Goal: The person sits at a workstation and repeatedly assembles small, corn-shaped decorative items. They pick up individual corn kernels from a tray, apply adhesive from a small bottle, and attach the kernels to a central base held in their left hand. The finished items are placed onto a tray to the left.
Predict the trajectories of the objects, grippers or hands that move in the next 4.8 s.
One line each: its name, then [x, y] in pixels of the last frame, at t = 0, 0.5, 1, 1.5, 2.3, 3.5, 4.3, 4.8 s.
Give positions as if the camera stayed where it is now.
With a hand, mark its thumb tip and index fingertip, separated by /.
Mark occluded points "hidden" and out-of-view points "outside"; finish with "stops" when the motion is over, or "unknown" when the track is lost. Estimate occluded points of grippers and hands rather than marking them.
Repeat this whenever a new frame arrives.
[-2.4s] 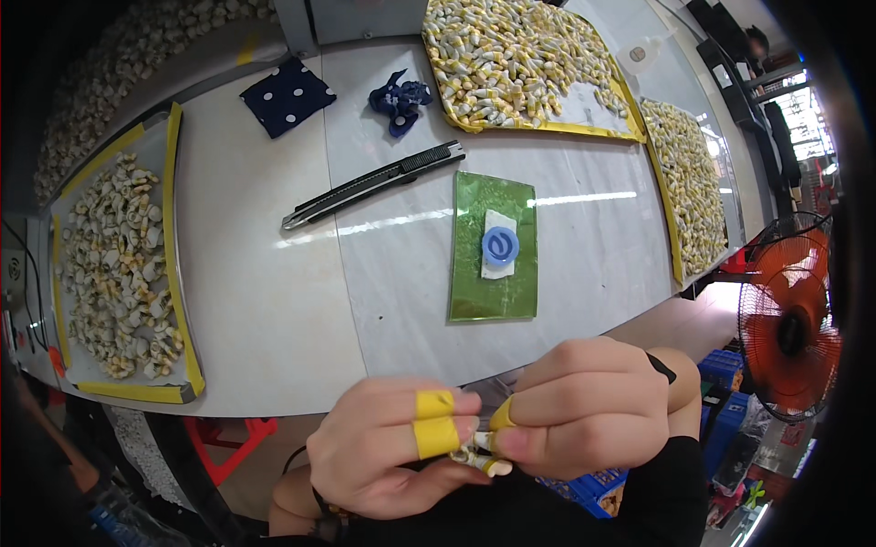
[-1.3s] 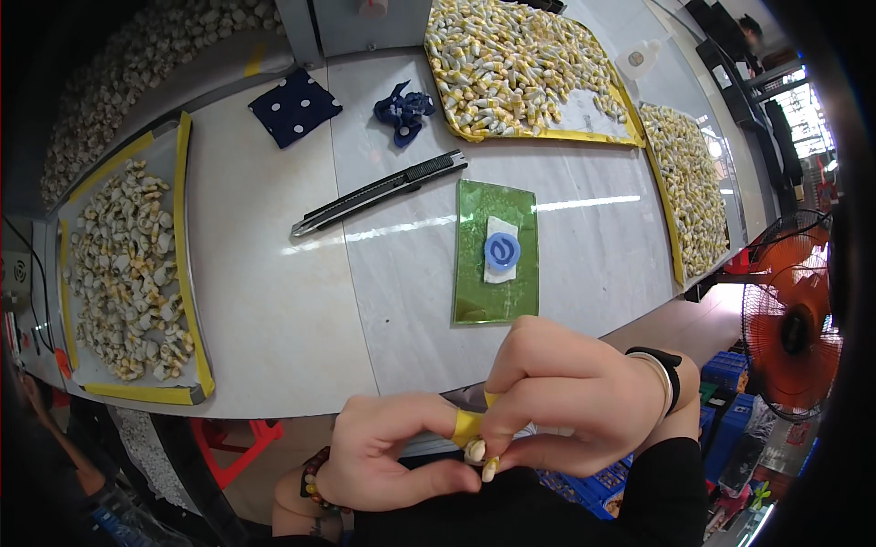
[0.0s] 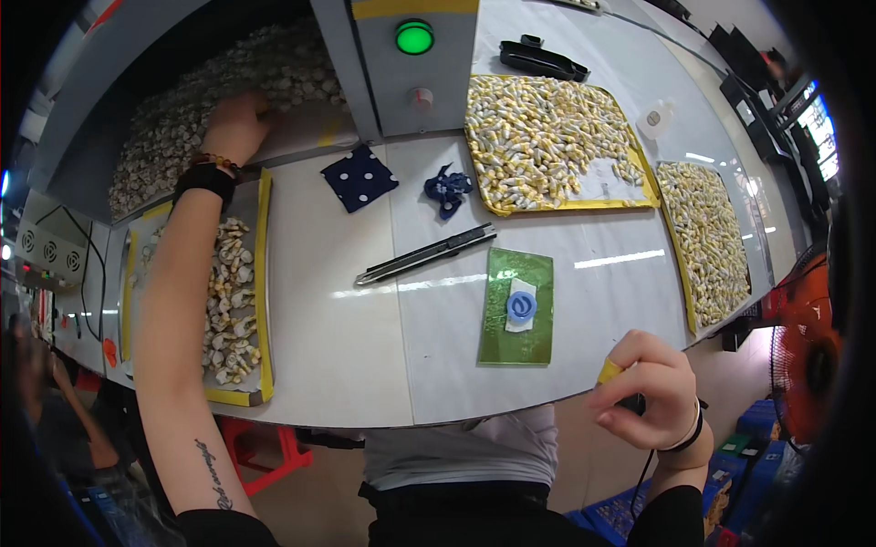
small white and yellow figurine base: hidden [416, 472] [443, 459] [424, 491] [461, 455] [476, 471] [476, 470] [455, 466]
kernel-shaped white and yellow piece: hidden hidden hidden [526, 299] [477, 431] hidden [489, 479] [467, 482]
left hand: [269, 118]/[262, 101] [409, 474]/[436, 457] [447, 473]/[469, 453] [402, 509]/[448, 488] [429, 439]/[481, 452] [459, 454]/[493, 463] [486, 493]/[482, 453] [464, 495]/[470, 447]
right hand: [590, 417]/[589, 400] [599, 174]/[599, 165] [597, 206]/[588, 210] [560, 307]/[546, 295] [508, 418]/[496, 404] [491, 456]/[488, 432] [519, 473]/[508, 483] [679, 217]/[682, 202]

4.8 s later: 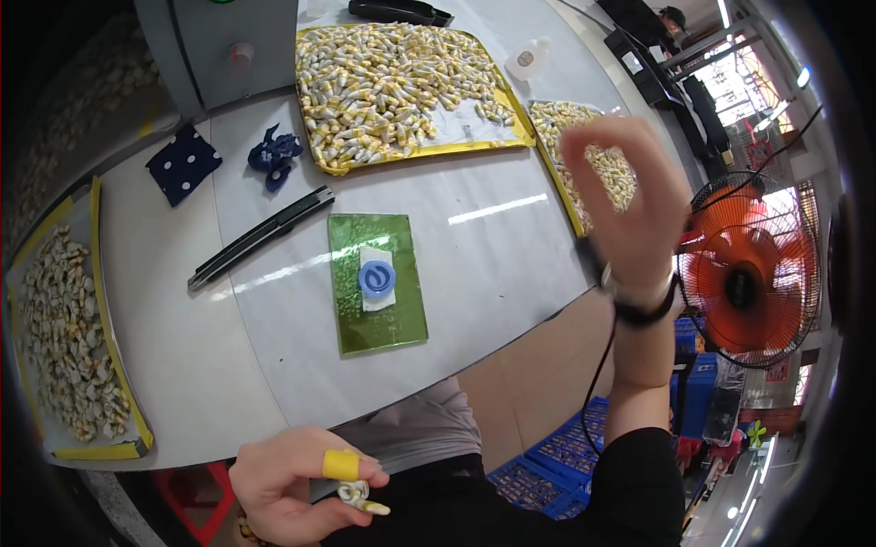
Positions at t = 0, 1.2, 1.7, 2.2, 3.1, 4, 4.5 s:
small white and yellow figurine base: [353, 492] [323, 492] [323, 487] [336, 480] [374, 489] [368, 491] [241, 504]
kernel-shaped white and yellow piece: [374, 507] [342, 506] [343, 502] [367, 487] [405, 494] hidden hidden
kernel-shaped white and yellow piece: hidden [401, 274] [385, 285] [376, 420] [374, 477] [370, 509] hidden
left hand: [375, 525]/[364, 465] [330, 523]/[334, 467] [333, 513]/[332, 461] [365, 485]/[327, 454] [400, 495]/[358, 468] [378, 507]/[374, 467] [251, 498]/[229, 471]
right hand: [575, 152]/[577, 134] [426, 274]/[416, 262] [423, 285]/[402, 278] [404, 405]/[387, 400] [385, 470]/[398, 468] [393, 494]/[375, 483] [423, 491]/[393, 473]

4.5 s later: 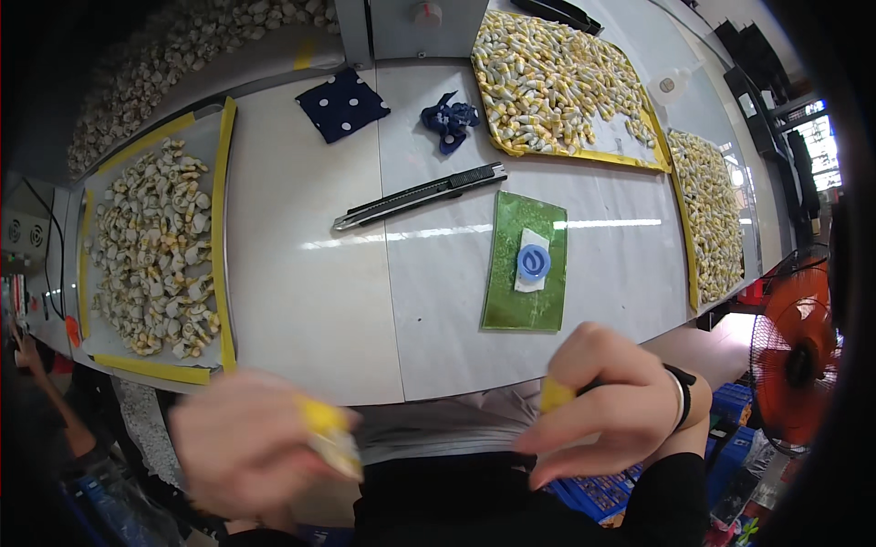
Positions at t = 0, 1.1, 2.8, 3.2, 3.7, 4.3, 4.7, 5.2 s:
small white and yellow figurine base: hidden hidden [446, 439] [478, 444] [495, 412] [498, 425] [498, 440] [508, 433]
kernel-shaped white and yellow piece: hidden hidden hidden [547, 407] [534, 440] [526, 428] [525, 436] [523, 446]
left hand: [349, 447]/[339, 415] [276, 415]/[292, 319] [429, 445]/[463, 426] [451, 420]/[490, 429] [472, 417]/[491, 382] [465, 422]/[514, 397] [477, 419]/[521, 428] [498, 446]/[524, 420]
right hand: [534, 465]/[524, 440] [664, 148]/[664, 134] [574, 278]/[566, 273] [556, 393]/[563, 393] [544, 436]/[550, 415] [540, 414]/[540, 408] [540, 427]/[528, 413] [551, 436]/[540, 427]

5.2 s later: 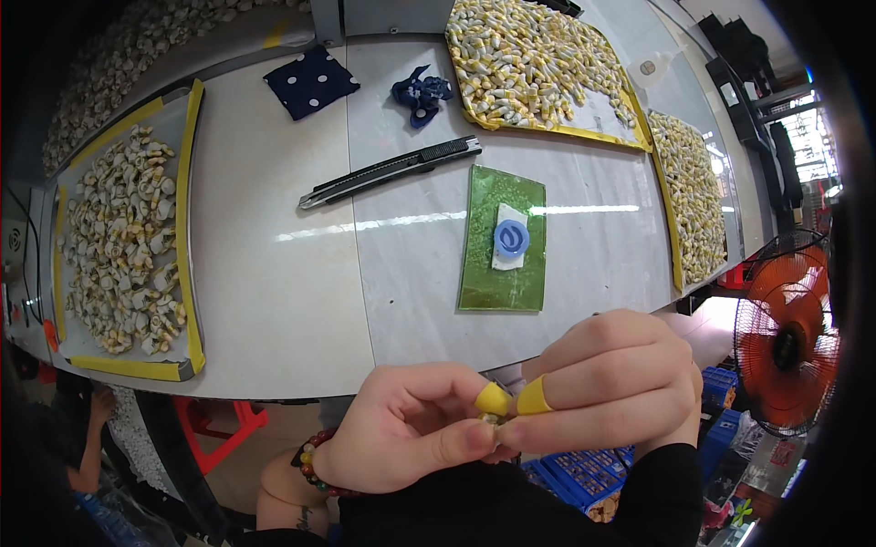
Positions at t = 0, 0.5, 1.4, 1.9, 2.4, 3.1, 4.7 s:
small white and yellow figurine base: [490, 424] [487, 432] [428, 448] [444, 454] [440, 452] [456, 441] [454, 451]
kernel-shaped white and yellow piece: [508, 438] [507, 447] [446, 463] [467, 469] [460, 472] [489, 452] hidden
kernel-shaped white and yellow piece: hidden hidden hidden [588, 228] [561, 293] [492, 415] [468, 471]
left hand: [480, 439]/[507, 409] [495, 463]/[493, 404] [431, 474]/[445, 421] [446, 489]/[455, 430] [434, 481]/[448, 426] [475, 456]/[454, 419] [460, 467]/[464, 435]
right hand: [538, 426]/[525, 416] [529, 441]/[526, 447] [691, 186]/[695, 182] [608, 231]/[602, 214] [547, 261]/[550, 252] [513, 400]/[521, 397] [486, 462]/[483, 444]

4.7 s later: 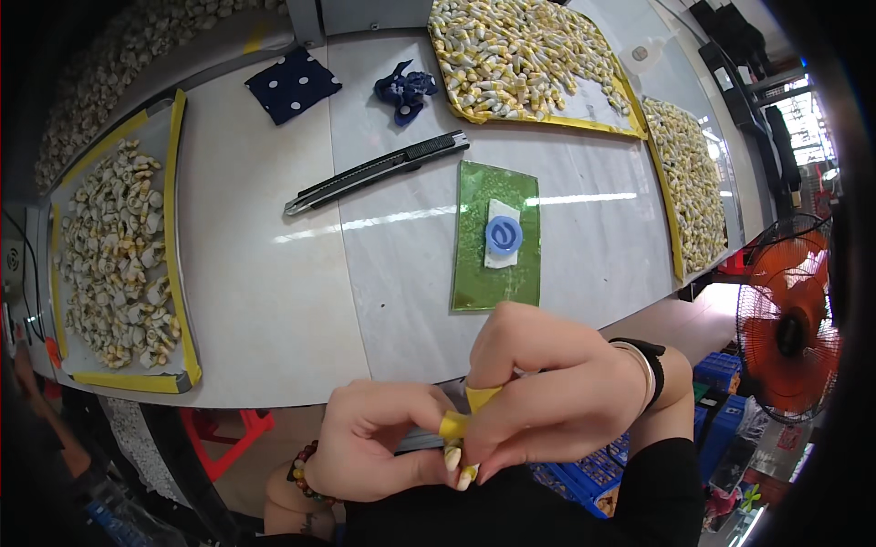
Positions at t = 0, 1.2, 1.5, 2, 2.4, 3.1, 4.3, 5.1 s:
small white and yellow figurine base: hidden hidden hidden hidden [165, 89] [425, 463] [447, 435] [464, 459]
left hand: [459, 471]/[462, 438] [462, 471]/[457, 441] [104, 298]/[85, 252] [143, 66]/[144, 41] [131, 98]/[150, 83] [409, 485]/[455, 446] [407, 441]/[470, 414] [436, 439]/[481, 441]
right hand: [485, 466]/[481, 449] [492, 465]/[485, 447] [567, 408]/[571, 379] [606, 368]/[618, 357] [656, 168]/[660, 151] [600, 162]/[591, 151] [531, 336]/[535, 339] [493, 443]/[493, 420]

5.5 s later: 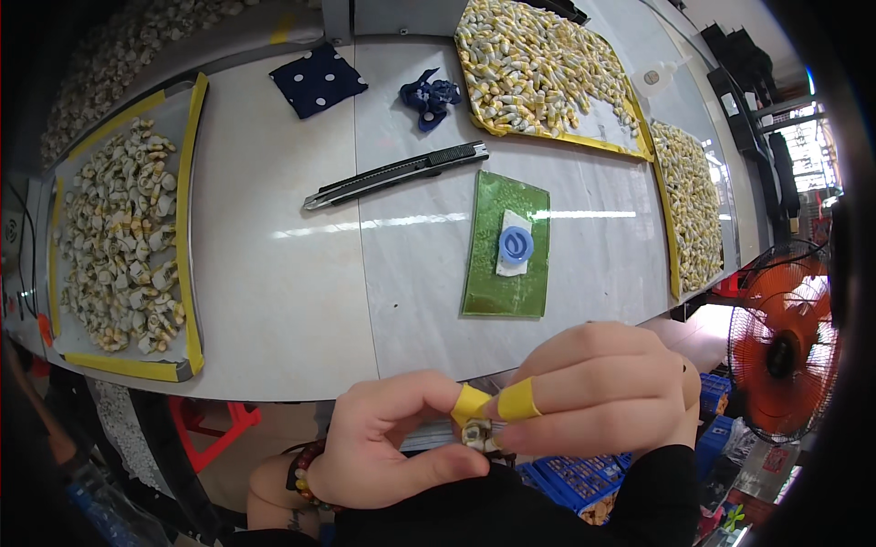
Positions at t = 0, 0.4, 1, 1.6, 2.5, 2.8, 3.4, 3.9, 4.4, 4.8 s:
small white and yellow figurine base: [476, 436] [478, 442] [438, 459] [433, 462] [421, 447] [441, 454] [459, 461] [452, 447] [450, 458] [364, 463]
kernel-shaped white and yellow piece: [493, 444] [499, 456] [457, 475] [453, 477] [449, 464] [473, 466] [486, 469] [481, 468] hidden hidden
kernel-shaped white and yellow piece: hidden hidden hidden [616, 267] [514, 247] [488, 422] [468, 446] [472, 440] [467, 482] hidden
left hand: [480, 467]/[483, 407] [481, 463]/[484, 420] [436, 487]/[438, 430] [432, 490]/[445, 440] [454, 484]/[417, 418] [471, 481]/[438, 434] [456, 460]/[447, 446] [475, 440]/[439, 406] [461, 480]/[460, 440] [380, 467]/[359, 424]
right hand: [534, 425]/[518, 415] [525, 448]/[522, 455] [687, 194]/[687, 184] [624, 266]/[625, 257] [551, 261]/[550, 259] [508, 408]/[511, 404] [492, 440]/[490, 434] [488, 431]/[489, 425] [479, 467]/[474, 452] [495, 471]/[468, 453]

